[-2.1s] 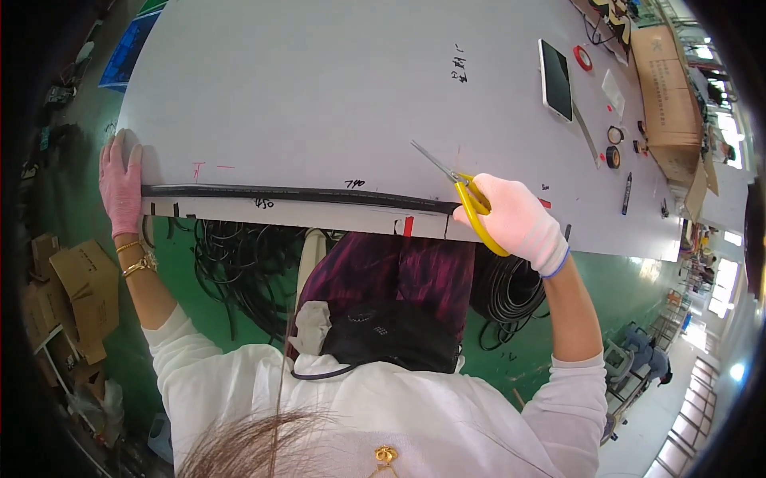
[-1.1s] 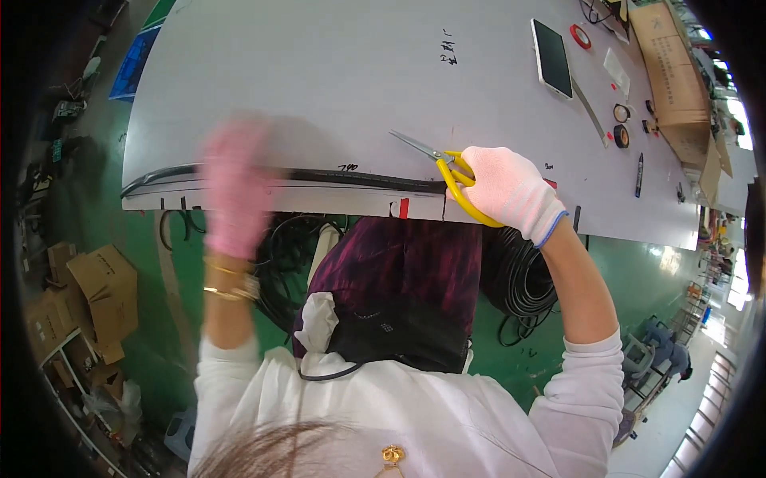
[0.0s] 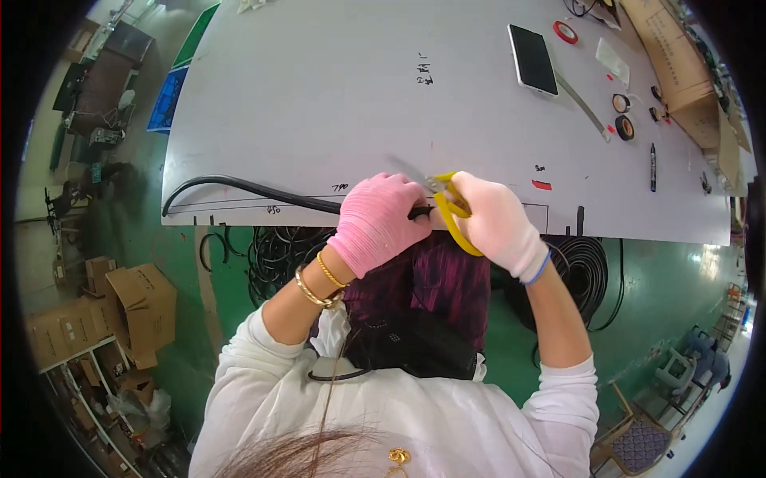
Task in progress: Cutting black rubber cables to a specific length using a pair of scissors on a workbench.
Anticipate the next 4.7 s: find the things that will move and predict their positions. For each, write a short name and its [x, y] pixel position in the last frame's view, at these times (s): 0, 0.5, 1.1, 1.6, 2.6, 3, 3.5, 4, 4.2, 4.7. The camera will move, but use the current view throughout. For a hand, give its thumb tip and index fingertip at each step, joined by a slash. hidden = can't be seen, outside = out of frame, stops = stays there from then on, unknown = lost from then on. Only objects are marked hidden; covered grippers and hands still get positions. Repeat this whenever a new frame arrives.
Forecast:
yellow-handled scissors: [443, 195] [452, 326] [450, 329] [453, 331] [476, 306] [401, 288] [427, 286] [417, 181] [415, 148] [373, 136]
long black rubber cable: [314, 203] [438, 265] [477, 276] [487, 281] [547, 291] [366, 263] [277, 256] [309, 197] [288, 187] [259, 165]
left hand: [425, 223]/[412, 210] [432, 278]/[428, 268] [445, 287]/[438, 276] [450, 285]/[471, 264] [356, 292]/[378, 239] [251, 221]/[287, 221] [160, 195]/[175, 204] [196, 184]/[186, 193] [228, 175]/[221, 188] [205, 162]/[206, 181]
right hand: [448, 208]/[456, 197] [428, 348]/[428, 326] [422, 338]/[427, 333] [431, 333]/[429, 340] [443, 317]/[470, 300] [380, 305]/[404, 259] [389, 314]/[392, 295] [398, 190]/[400, 178] [399, 166]/[400, 161] [361, 151]/[367, 150]

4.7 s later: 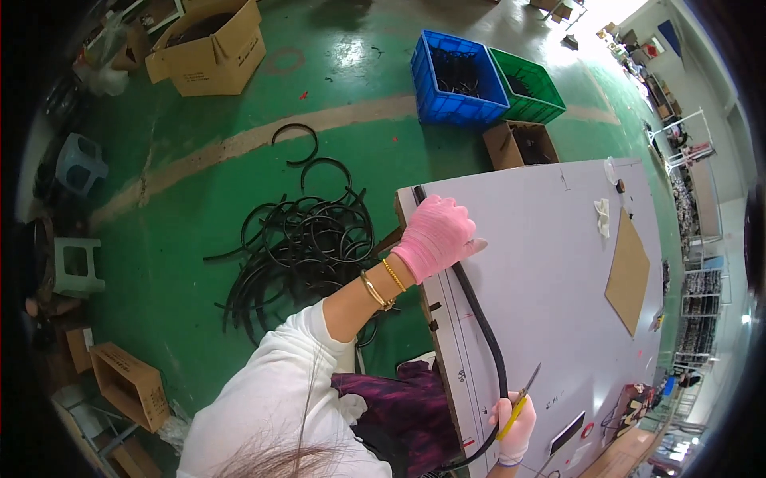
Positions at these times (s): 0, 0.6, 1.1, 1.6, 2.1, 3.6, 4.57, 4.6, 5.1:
yellow-handled scissors: [517, 406] [514, 407] [512, 408] [479, 433] [497, 459] [483, 438] [481, 449] [485, 454] outside
long black rubber cable: [481, 317] [478, 313] [477, 318] [454, 333] [462, 377] [459, 375] [473, 400] [476, 404] [462, 474]
left hand: [479, 245]/[452, 240] [478, 240]/[453, 236] [475, 239]/[450, 235] [449, 214]/[462, 179] [443, 193]/[455, 161] [466, 321]/[494, 307] [465, 447]/[472, 435] [464, 448]/[470, 436] [456, 476]/[455, 471]

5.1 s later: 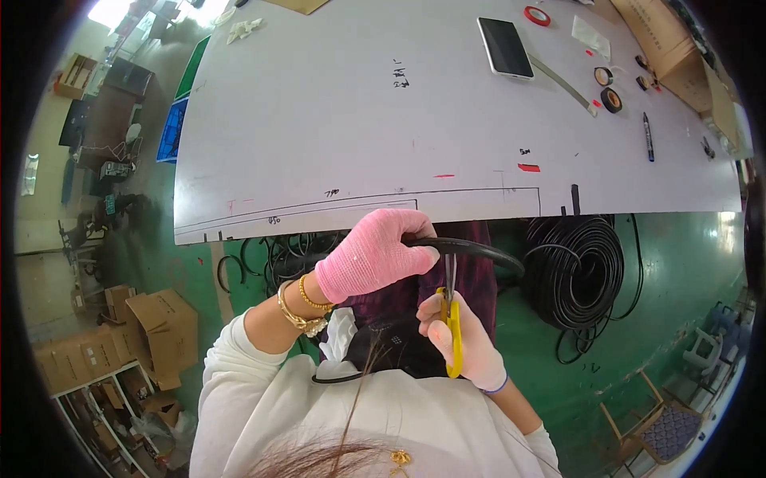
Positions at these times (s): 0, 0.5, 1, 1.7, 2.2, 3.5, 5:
yellow-handled scissors: [451, 311] [449, 314] [451, 318] [500, 296] [284, 299] [339, 200] [331, 185]
long black rubber cable: [433, 244] [469, 258] [478, 263] [465, 291] [442, 236] [266, 208] [256, 208]
left hand: [422, 257]/[421, 253] [434, 270]/[430, 265] [439, 277]/[471, 259] [424, 304]/[466, 289] [326, 254]/[348, 233] [231, 192]/[229, 206] [207, 205]/[213, 211]
right hand: [427, 330]/[428, 309] [420, 329]/[424, 320] [430, 318]/[429, 329] [482, 306]/[503, 296] [320, 305]/[323, 272] [338, 212]/[337, 199] [332, 195]/[328, 187]

